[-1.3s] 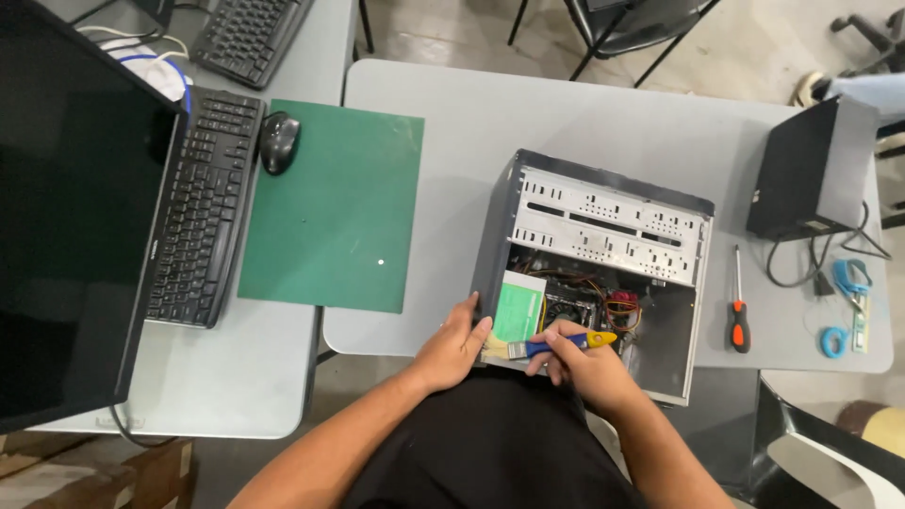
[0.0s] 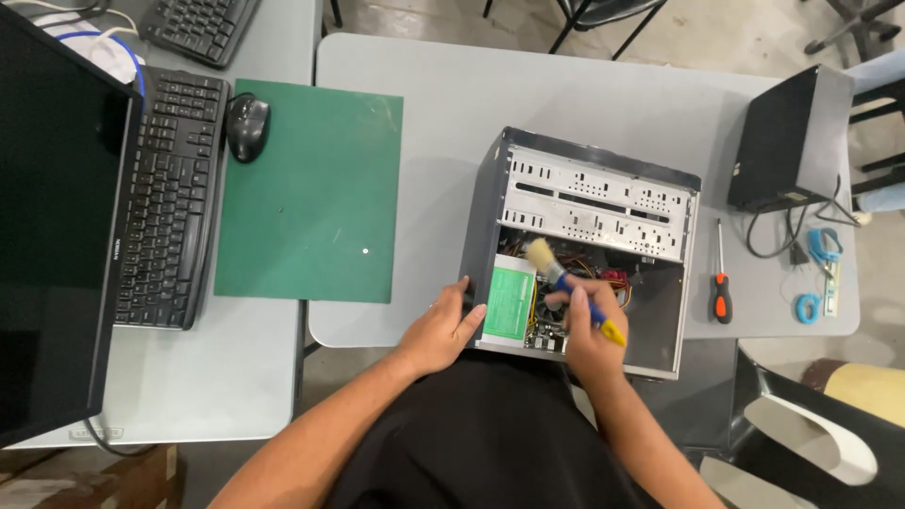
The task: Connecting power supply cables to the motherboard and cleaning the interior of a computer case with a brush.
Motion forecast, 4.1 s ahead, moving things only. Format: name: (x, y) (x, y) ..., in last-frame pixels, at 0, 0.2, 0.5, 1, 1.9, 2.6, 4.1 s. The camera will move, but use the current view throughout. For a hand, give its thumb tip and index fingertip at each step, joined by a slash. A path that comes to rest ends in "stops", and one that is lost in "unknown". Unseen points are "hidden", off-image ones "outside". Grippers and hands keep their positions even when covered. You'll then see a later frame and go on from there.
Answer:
paintbrush with blue and yellow handle: (573, 288) (555, 306) (555, 325) (594, 303) (651, 270) stops
open black computer case: (583, 252) (583, 252) (585, 255) (584, 259) (554, 245) (528, 224) (632, 214)
left hand: (483, 304)/(466, 282) (484, 304)/(466, 282) (484, 306)/(466, 280) (487, 306)/(465, 276) (433, 240)/(426, 243) (522, 253)/(492, 226) (631, 242)/(586, 208)
right hand: (582, 288)/(565, 283) (558, 297)/(539, 303) (556, 312)/(541, 322) (685, 306)/(678, 301) (644, 313)/(629, 313) (592, 285)/(584, 288) (625, 455)/(604, 458)

